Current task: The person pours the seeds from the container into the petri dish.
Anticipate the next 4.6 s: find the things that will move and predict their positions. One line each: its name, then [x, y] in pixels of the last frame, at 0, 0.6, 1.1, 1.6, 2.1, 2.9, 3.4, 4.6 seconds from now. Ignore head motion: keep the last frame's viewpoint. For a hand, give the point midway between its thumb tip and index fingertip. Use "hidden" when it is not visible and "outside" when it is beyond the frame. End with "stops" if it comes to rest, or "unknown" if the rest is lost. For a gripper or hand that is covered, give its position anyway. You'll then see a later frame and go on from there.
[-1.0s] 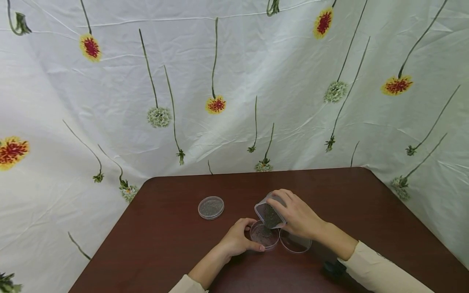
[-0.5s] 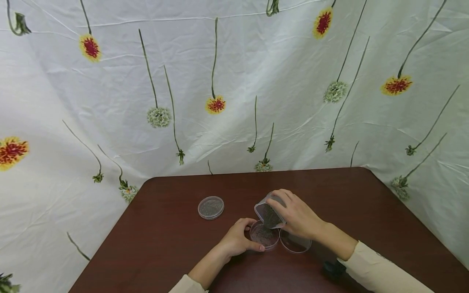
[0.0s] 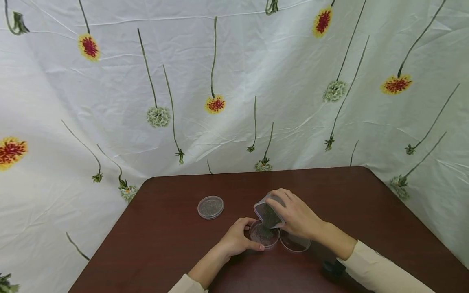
clear square plastic seed container: [270, 211] [272, 210] [272, 207] [273, 204] [274, 203] [311, 195] [339, 203] [346, 209]
right hand: [261, 214] [262, 212] [262, 206] [263, 202] [267, 197] [305, 190] [332, 196] [347, 195]

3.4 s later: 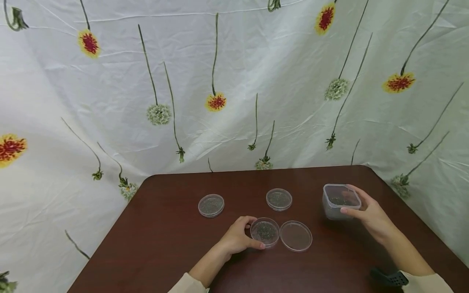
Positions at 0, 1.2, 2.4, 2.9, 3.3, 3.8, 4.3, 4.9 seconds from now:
clear round petri dish lid: [296, 236] [296, 236] [296, 236] [296, 236] [295, 234] [294, 230] [285, 226] [270, 229]
right hand: [334, 195] [348, 194] [302, 202] [289, 226] [288, 232] [285, 227] [273, 221] [259, 224]

